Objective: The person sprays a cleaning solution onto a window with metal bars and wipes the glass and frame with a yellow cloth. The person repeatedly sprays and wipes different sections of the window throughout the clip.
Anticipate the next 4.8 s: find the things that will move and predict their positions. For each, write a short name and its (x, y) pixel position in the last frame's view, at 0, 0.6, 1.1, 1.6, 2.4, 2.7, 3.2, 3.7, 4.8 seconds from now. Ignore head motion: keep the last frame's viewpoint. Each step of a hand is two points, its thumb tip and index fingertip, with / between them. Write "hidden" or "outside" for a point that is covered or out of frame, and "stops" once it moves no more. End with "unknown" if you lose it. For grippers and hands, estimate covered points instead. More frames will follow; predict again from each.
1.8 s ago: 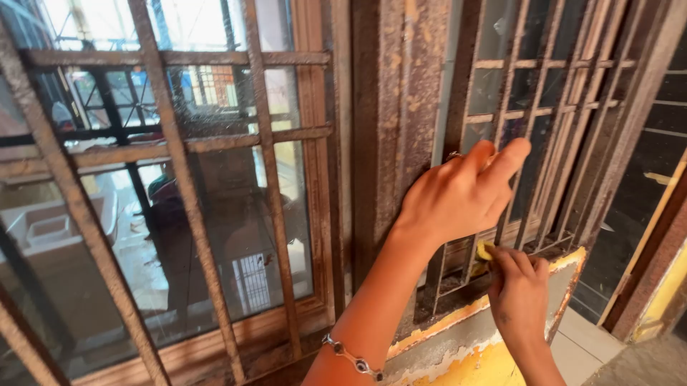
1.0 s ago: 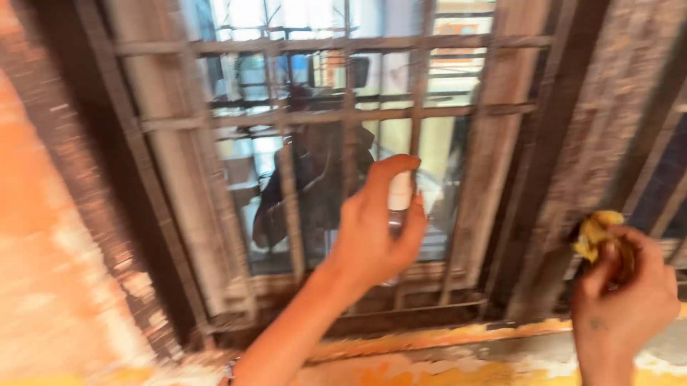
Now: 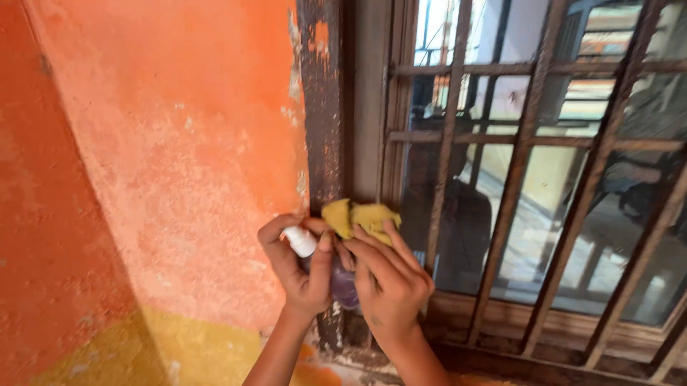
small spray bottle with white nozzle: (327, 270) (305, 290) (301, 298) (300, 297) (316, 344) (320, 349) (338, 339) (323, 337) (412, 255)
yellow cloth: (361, 221) (311, 139) (341, 279) (316, 165) (344, 297) (358, 308) (359, 305) (354, 263) (397, 18)
left hand: (327, 239)/(299, 221) (309, 260)/(288, 237) (302, 270)/(279, 250) (302, 270)/(279, 246) (332, 324)/(321, 307) (332, 326)/(317, 306) (339, 312)/(322, 291) (333, 314)/(313, 299) (433, 231)/(419, 213)
right hand: (361, 239)/(352, 232) (339, 171)/(322, 135) (346, 312)/(334, 283) (320, 182)/(333, 134) (349, 317)/(358, 280) (377, 342)/(381, 310) (380, 342)/(376, 326) (406, 273)/(384, 246) (404, 58)/(397, 18)

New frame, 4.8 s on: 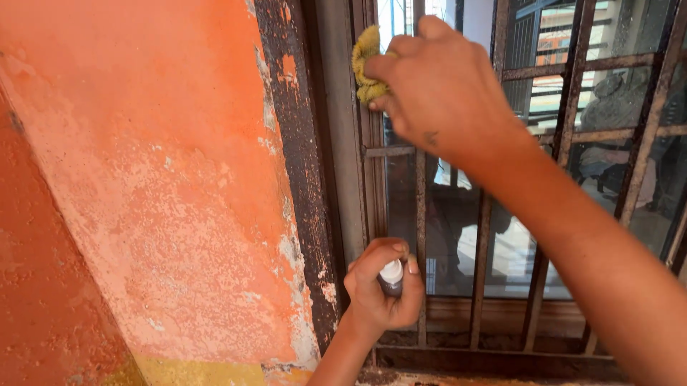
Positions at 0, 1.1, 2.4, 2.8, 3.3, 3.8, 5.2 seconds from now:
small spray bottle with white nozzle: (392, 283) (393, 283) (407, 284) (404, 283) (397, 280) (391, 280) (399, 283)
yellow cloth: (368, 66) (366, 72) (371, 119) (386, 120) (378, 130) (327, 71) (375, 115)
right hand: (376, 101)/(369, 67) (397, 90)/(380, 63) (394, 148)/(385, 129) (415, 119)/(404, 104) (397, 146)/(391, 131) (350, 79)/(338, 63) (388, 163)/(388, 124)

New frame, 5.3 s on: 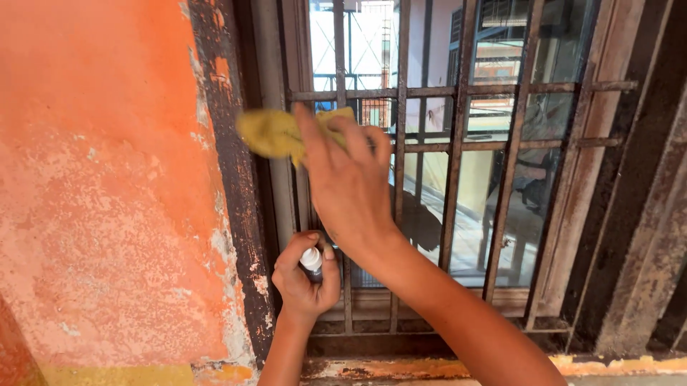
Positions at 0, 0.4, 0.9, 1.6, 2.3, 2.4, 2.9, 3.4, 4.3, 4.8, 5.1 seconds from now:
small spray bottle with white nozzle: (313, 268) (318, 264) (318, 266) (334, 267) (327, 272) (323, 271) (346, 259) (367, 245) (381, 246) (531, 303) (544, 311)
yellow cloth: (281, 132) (300, 148) (323, 64) (326, 115) (360, 146) (376, 117) (367, 68) (352, 129) (584, 223) (590, 318) (598, 300)
left hand: (326, 247)/(311, 233) (330, 245)/(316, 232) (331, 245)/(316, 234) (346, 252)/(337, 236) (340, 250)/(327, 237) (337, 250)/(323, 238) (339, 218)/(314, 190) (370, 214)/(349, 193) (401, 222)/(386, 203) (574, 287)/(543, 263) (562, 292)/(551, 270)
right hand: (306, 157)/(302, 109) (319, 154)/(306, 136) (367, 64)/(345, 42) (346, 151)/(337, 113) (375, 153)/(349, 123) (397, 134)/(381, 95) (385, 105)/(367, 69) (372, 153)/(367, 127) (575, 179)/(577, 161) (549, 307)/(538, 289) (575, 296)/(579, 280)

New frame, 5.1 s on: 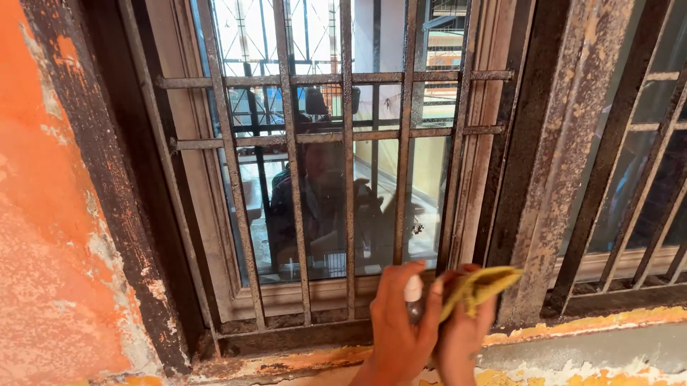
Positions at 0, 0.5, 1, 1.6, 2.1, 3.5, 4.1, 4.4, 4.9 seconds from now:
small spray bottle with white nozzle: (414, 303) (355, 293) (293, 317) (306, 293) (310, 286) (489, 256) (498, 245) (503, 251) (505, 252)
yellow cloth: (478, 287) (451, 279) (380, 237) (334, 245) (310, 181) (520, 243) (552, 178) (539, 195) (540, 203)
left hand: (432, 284)/(420, 264) (384, 270)/(369, 260) (323, 291)/(313, 282) (323, 263)/(302, 241) (333, 264)/(303, 240) (509, 259)/(500, 221) (502, 250)/(503, 220) (511, 259)/(513, 225) (503, 258)/(509, 220)
right hand: (460, 285)/(464, 269) (458, 266)/(473, 257) (398, 240)/(396, 219) (361, 278)/(348, 246) (348, 203)/(342, 169) (528, 244)/(523, 231) (573, 182)/(562, 169) (555, 198)/(545, 180) (549, 200)/(535, 192)

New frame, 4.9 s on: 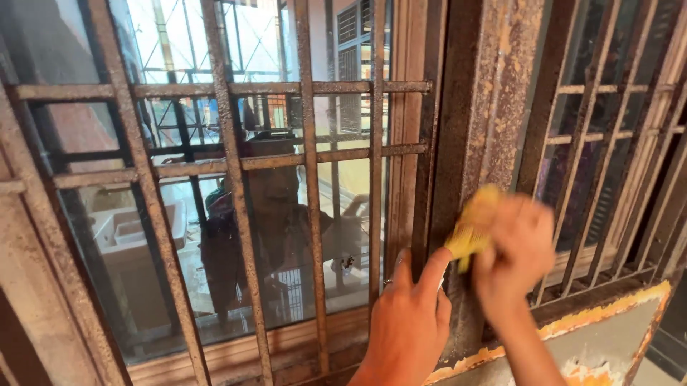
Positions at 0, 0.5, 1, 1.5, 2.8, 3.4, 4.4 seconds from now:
small spray bottle with white nozzle: (440, 285) (434, 280) (439, 273) hidden (437, 279) (574, 266) (503, 262)
yellow cloth: (472, 227) (472, 235) (481, 238) (497, 184) (481, 224) hidden (522, 201)
left hand: (438, 292)/(442, 248) (438, 282)/(435, 242) (440, 273)/(436, 237) (440, 290)/(437, 257) (443, 289)/(436, 245) (577, 264)/(590, 234) (533, 251)/(525, 227)
right hand: (481, 223)/(467, 215) (475, 221)/(469, 210) (481, 231)/(471, 229) (506, 172)/(493, 169) (484, 218)/(481, 216) (462, 317)/(461, 311) (535, 231)/(516, 207)

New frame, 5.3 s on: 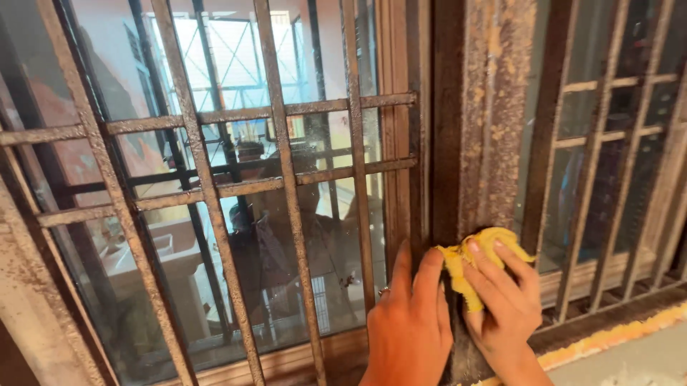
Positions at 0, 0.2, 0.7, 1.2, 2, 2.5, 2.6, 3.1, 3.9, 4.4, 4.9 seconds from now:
small spray bottle with white nozzle: hidden hidden hidden (437, 277) (440, 277) (439, 281) (438, 294) (584, 250) (554, 273) (551, 278) (544, 275)
yellow cloth: (480, 261) (473, 191) (491, 282) (484, 237) (483, 362) (485, 350) (492, 376) (553, 178) (544, 189) (541, 259) (532, 252)
left hand: (438, 289)/(432, 249) (433, 286)/(427, 250) (434, 295)/(429, 249) (435, 289)/(429, 248) (434, 286)/(430, 249) (435, 293)/(430, 255) (445, 294)/(434, 266) (599, 231)/(599, 194) (574, 267)/(578, 227) (576, 270)/(575, 231) (565, 268)/(567, 228)
right hand: (468, 269)/(461, 249) (499, 212)/(478, 177) (506, 303)/(474, 273) (500, 266)/(482, 227) (480, 385)/(461, 353) (483, 372)/(472, 342) outside/(485, 376) (558, 201)/(558, 172) (550, 210)/(544, 188) (527, 293)/(532, 270) (525, 293)/(524, 271)

